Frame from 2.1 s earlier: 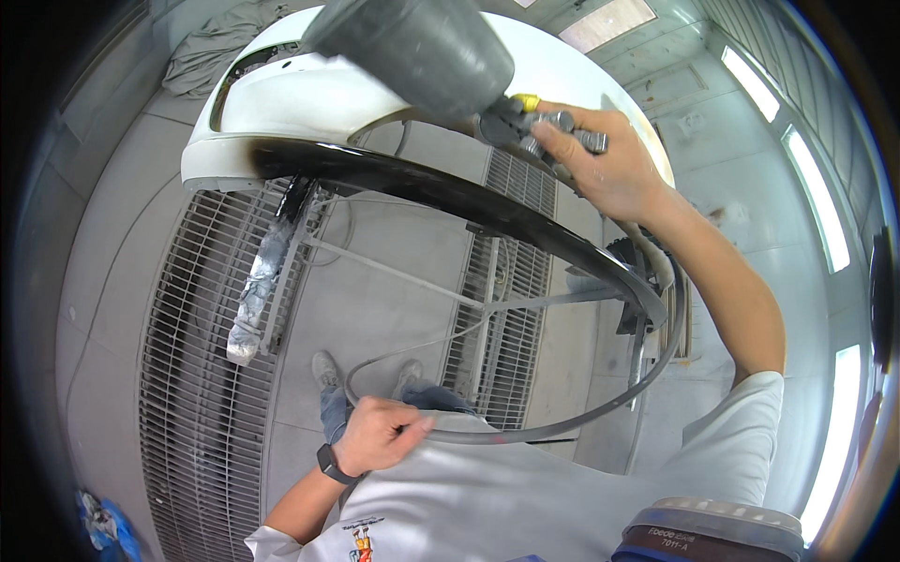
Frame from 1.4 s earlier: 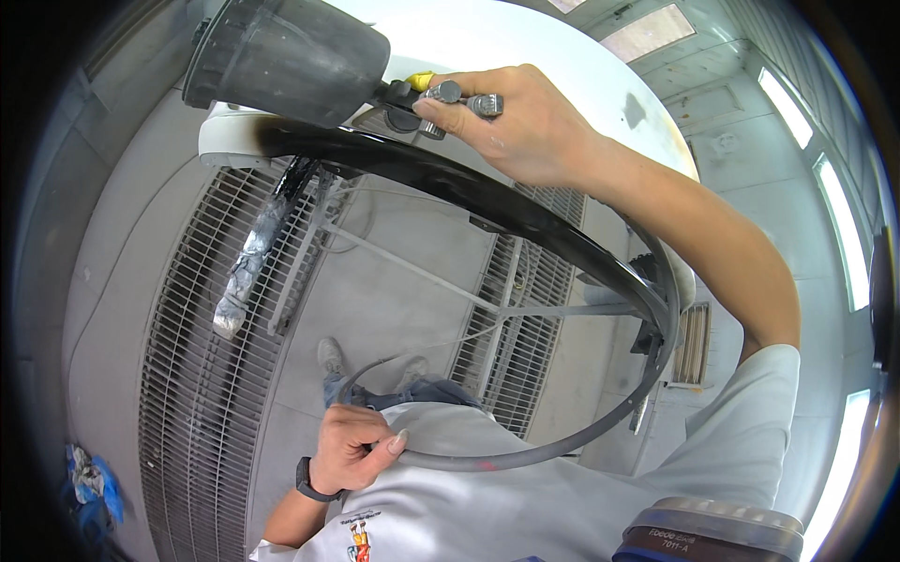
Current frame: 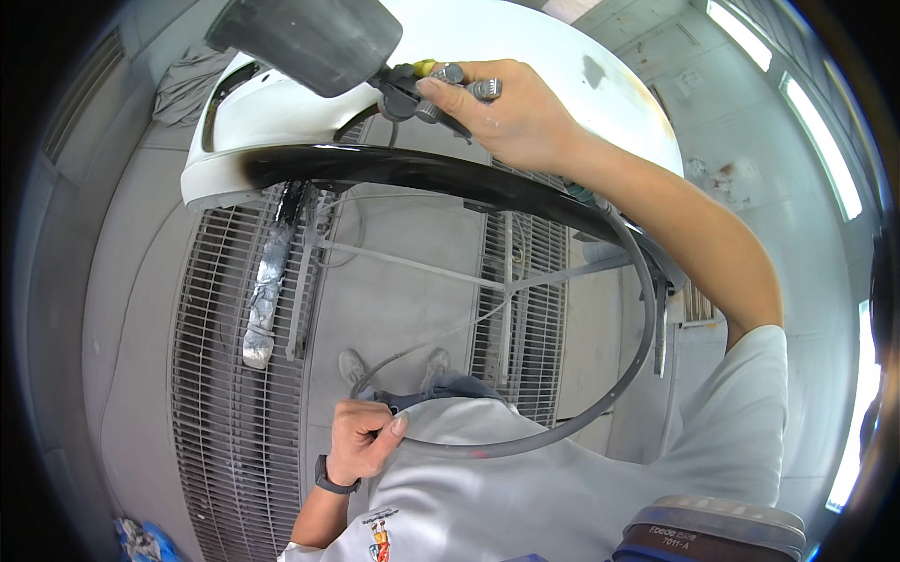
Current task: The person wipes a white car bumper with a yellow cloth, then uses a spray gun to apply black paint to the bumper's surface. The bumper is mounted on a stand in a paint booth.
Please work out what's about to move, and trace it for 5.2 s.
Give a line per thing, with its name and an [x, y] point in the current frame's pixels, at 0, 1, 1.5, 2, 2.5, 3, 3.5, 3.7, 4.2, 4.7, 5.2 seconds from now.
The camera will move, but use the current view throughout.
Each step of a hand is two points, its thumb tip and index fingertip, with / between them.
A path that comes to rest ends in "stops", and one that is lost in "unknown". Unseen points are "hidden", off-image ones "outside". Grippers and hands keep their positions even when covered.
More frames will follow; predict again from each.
gray spray gun with paint cup: [373, 67] [683, 223] [706, 263] [710, 253] [661, 177] [389, 64] [546, 70] [636, 130] [706, 226] [717, 264] [707, 259]
gray air hose: [546, 438] [591, 434] [625, 412] [618, 404] [560, 452] [511, 438] [526, 439] [548, 442] [595, 422] [634, 398] [670, 395]
left hand: [405, 419]/[384, 438] [523, 387]/[496, 394] [586, 373]/[566, 376] [564, 365]/[539, 374] [450, 386]/[417, 400] [365, 383]/[356, 412] [399, 375]/[381, 403] [439, 370]/[408, 392] [543, 360]/[513, 370] [595, 358]/[575, 363] [633, 376]/[625, 376]
right hand: [427, 93]/[434, 104] [690, 249]/[679, 245] [709, 281]/[697, 280] [712, 266]/[699, 270] [675, 212]/[663, 202] [434, 98]/[437, 105] [577, 109]/[563, 122] [658, 163]/[638, 161] [714, 251]/[696, 252] [719, 278]/[709, 280] [714, 279]/[708, 284]

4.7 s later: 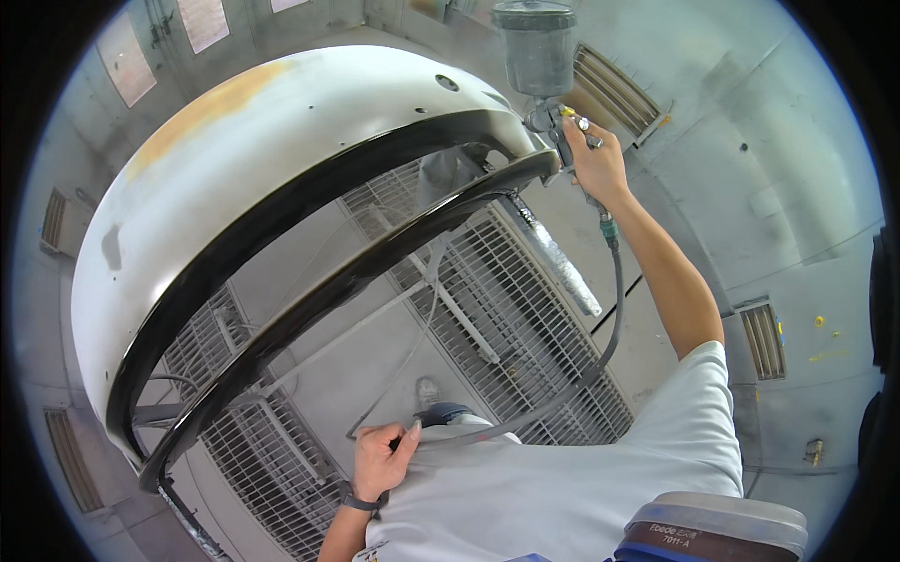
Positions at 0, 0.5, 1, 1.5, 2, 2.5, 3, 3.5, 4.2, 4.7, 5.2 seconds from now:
gray spray gun with paint cup: [543, 98] [527, 105] [409, 167] [103, 446] outside [753, 339] [716, 202] [584, 88] [508, 71] [529, 84] [543, 84]
gray air hose: [534, 416] [597, 372] [563, 418] [410, 510] [476, 505] [573, 469] [606, 386] [592, 297] [585, 268] [580, 271] [575, 293]
left hand: [419, 429]/[400, 449] [494, 411]/[487, 413] [449, 447]/[437, 460] [316, 529]/[336, 542] [392, 537]/[386, 538] [472, 478]/[458, 479] [525, 414]/[509, 425] [574, 388]/[567, 409] [621, 349]/[622, 369] [575, 358]/[574, 380] [541, 390]/[535, 404]
right hand: [562, 117]/[558, 129] [561, 123]/[568, 130] [463, 181]/[459, 150] [123, 449]/[126, 425] outside/[234, 542] [738, 385]/[747, 343] [736, 228]/[710, 209] [611, 98]/[584, 109] [532, 70]/[511, 88] [550, 86]/[537, 104] [569, 84]/[545, 98]

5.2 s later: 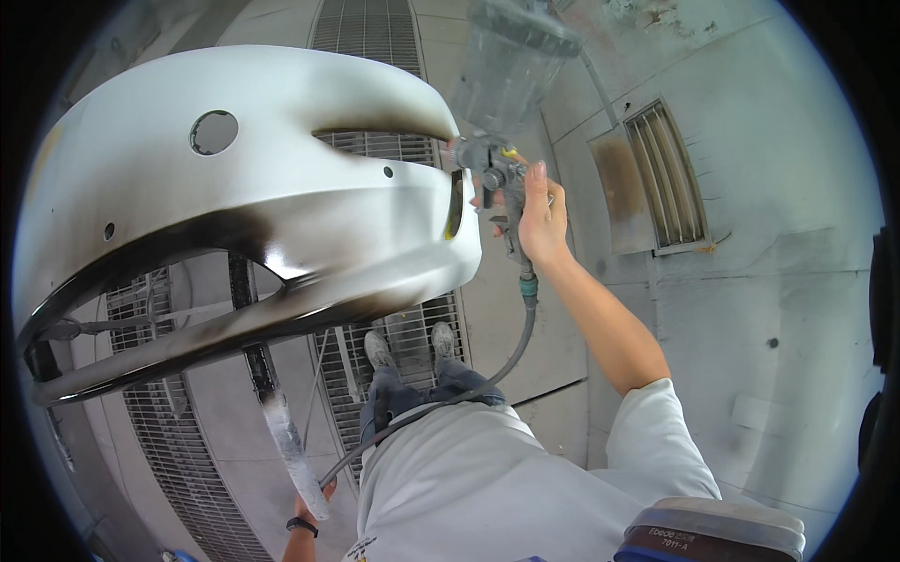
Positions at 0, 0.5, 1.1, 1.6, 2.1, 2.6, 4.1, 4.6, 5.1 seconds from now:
gray spray gun with paint cup: [491, 135] [469, 122] [479, 118] [499, 111] [493, 128] [499, 112] [467, 147] [450, 186] [462, 162]
gray air hose: [443, 403] [452, 400] [470, 398] [465, 381] [473, 408] [473, 393] [596, 225] [601, 235] [603, 232]
left hand: [332, 483]/[326, 488] [343, 480]/[335, 489] [348, 468]/[338, 471] [339, 473]/[333, 473] [337, 478]/[331, 476] [346, 471]/[336, 478] [561, 339]/[555, 351] [564, 349]/[568, 370] [558, 346]/[562, 366]
right hand: [535, 158]/[492, 159] [504, 135]/[476, 160] [506, 128]/[493, 157] [516, 118]/[499, 150] [519, 133]/[492, 162] [517, 115]/[500, 146] [498, 120]/[477, 125] [477, 148]/[459, 167] [488, 128]/[468, 147]

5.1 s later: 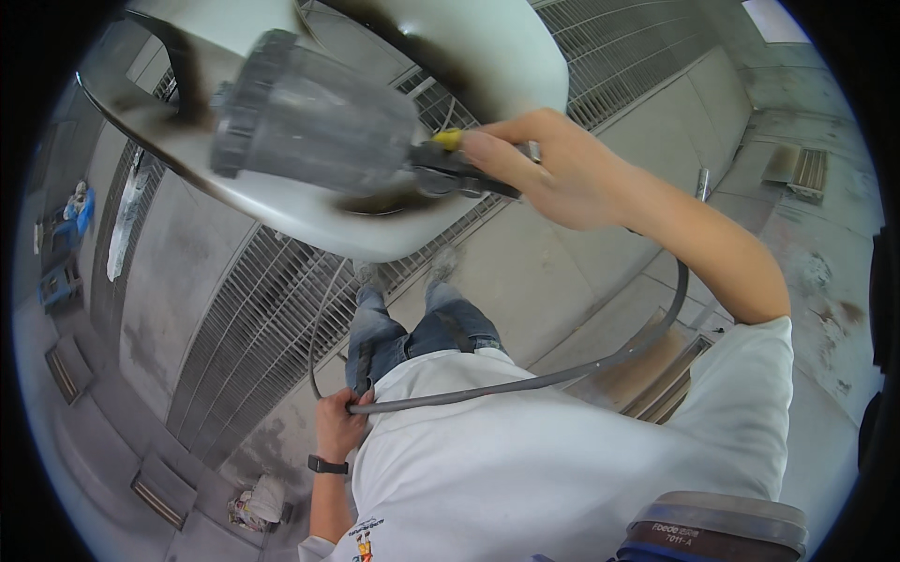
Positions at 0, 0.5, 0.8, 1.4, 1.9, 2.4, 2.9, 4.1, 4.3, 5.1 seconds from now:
gray spray gun with paint cup: [399, 152] [526, 119] [518, 126] [453, 46] outside outside outside [241, 348] [344, 429] [249, 270]
gray air hose: [534, 382] [537, 371] [544, 353] [515, 331] [482, 336] [479, 330] [482, 356] [304, 332] [287, 309] [184, 238]
left hand: [372, 395]/[357, 409] [375, 384]/[356, 396] [399, 385]/[375, 394] [385, 389]/[364, 400] [356, 400]/[343, 418] [321, 394]/[309, 413] [320, 393]/[309, 409] [197, 288]/[195, 296] [188, 278]/[184, 282] [131, 251]/[127, 263]
right hand: [460, 143]/[458, 150] [612, 131]/[571, 129] [589, 124]/[555, 128] [541, 53]/[494, 48] outside outside [503, 2]/[463, 44] [239, 387]/[260, 341] [299, 427]/[321, 401] [251, 315]/[257, 266]

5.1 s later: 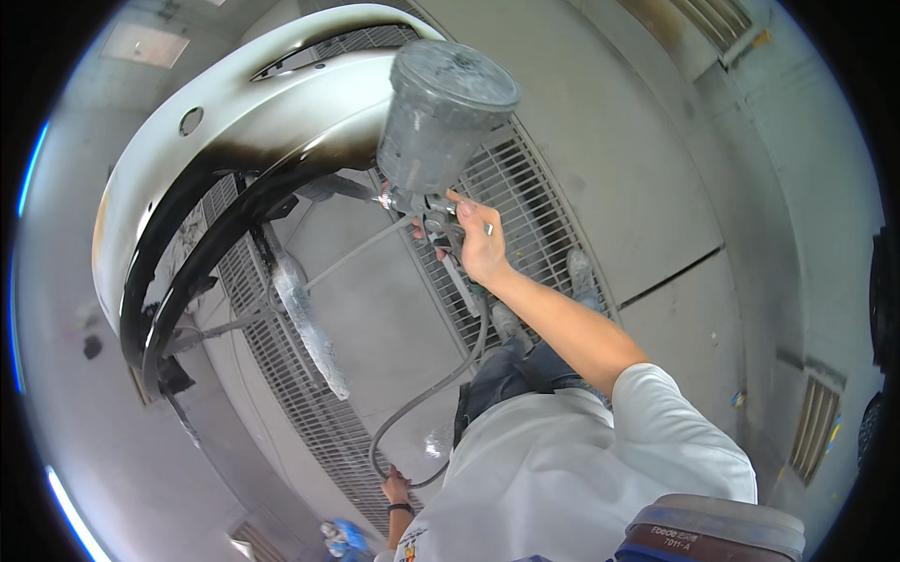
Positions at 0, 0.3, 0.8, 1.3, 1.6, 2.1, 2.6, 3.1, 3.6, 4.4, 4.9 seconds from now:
gray spray gun with paint cup: [425, 185] [468, 159] [537, 138] [529, 128] [392, 167] [521, 119] [549, 97] [542, 9] [509, 71] [530, 134] [474, 77]
gray air hose: [419, 400] [411, 379] [412, 354] [422, 360] [424, 391] [462, 362] [557, 316] [580, 184] [541, 203] [582, 261] [507, 216]
left hand: [391, 464]/[399, 474] [378, 447]/[383, 459] [376, 432]/[379, 448] [383, 437]/[387, 452] [384, 438]/[389, 450] [409, 428]/[415, 443] [522, 396]/[531, 419] [576, 260]/[585, 285] [573, 265]/[584, 277] [611, 265]/[623, 267] [588, 256]/[603, 259]
right hand: [467, 196]/[432, 195] [501, 179]/[469, 180] [552, 160]/[522, 162] [542, 152]/[514, 159] [436, 196]/[417, 199] [548, 139]/[518, 150] [573, 102]/[563, 118] [567, 4]/[555, 24] [527, 68]/[507, 80] [524, 112]/[503, 130] [487, 73]/[469, 84]

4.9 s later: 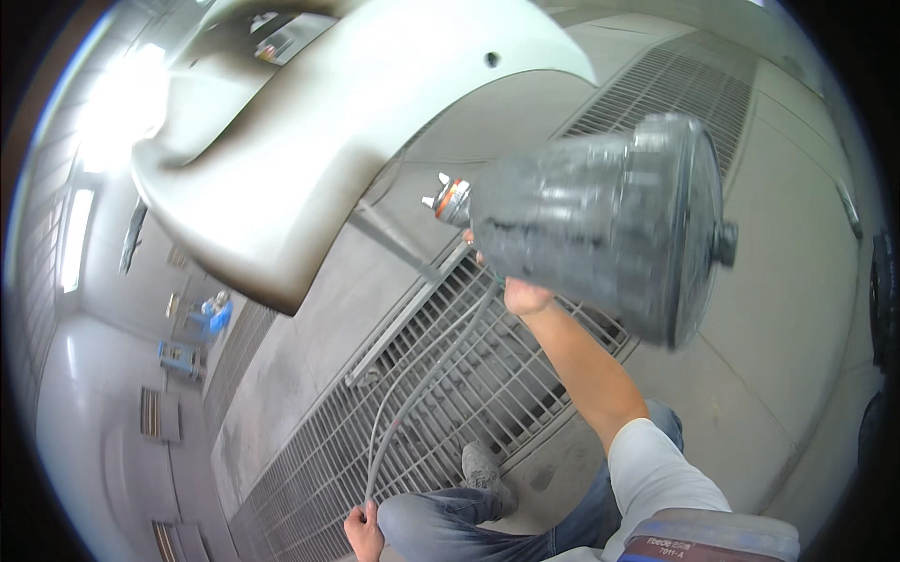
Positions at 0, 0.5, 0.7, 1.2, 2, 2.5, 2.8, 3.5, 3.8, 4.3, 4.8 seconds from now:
gray spray gun with paint cup: [523, 225] [627, 140] [645, 141] [649, 127] [419, 368] [714, 129] [721, 16] [688, 35] [658, 23] [678, 111] [593, 7]
gray air hose: [422, 386] [447, 340] [461, 328] [462, 342] [532, 396] [588, 439] [727, 371] [691, 397] [785, 178] [740, 147] [706, 116]
left hand: [368, 501]/[373, 520] [354, 481]/[366, 498] [352, 479]/[364, 496] [360, 479]/[370, 497] [378, 478]/[377, 493] [429, 524]/[401, 548] [589, 499]/[549, 537] [825, 260]/[813, 300] [811, 165]/[832, 193] [792, 142]/[814, 162] [766, 115]/[788, 137]
right hand: [554, 245]/[502, 224] [636, 178]/[594, 156] [649, 176]/[612, 156] [655, 164]/[621, 152] [458, 359]/[437, 316] [730, 151]/[719, 157] [749, 38]/[734, 30] [709, 33]/[667, 30] [667, 27]/[634, 17] [668, 94]/[652, 98] [591, 8]/outside

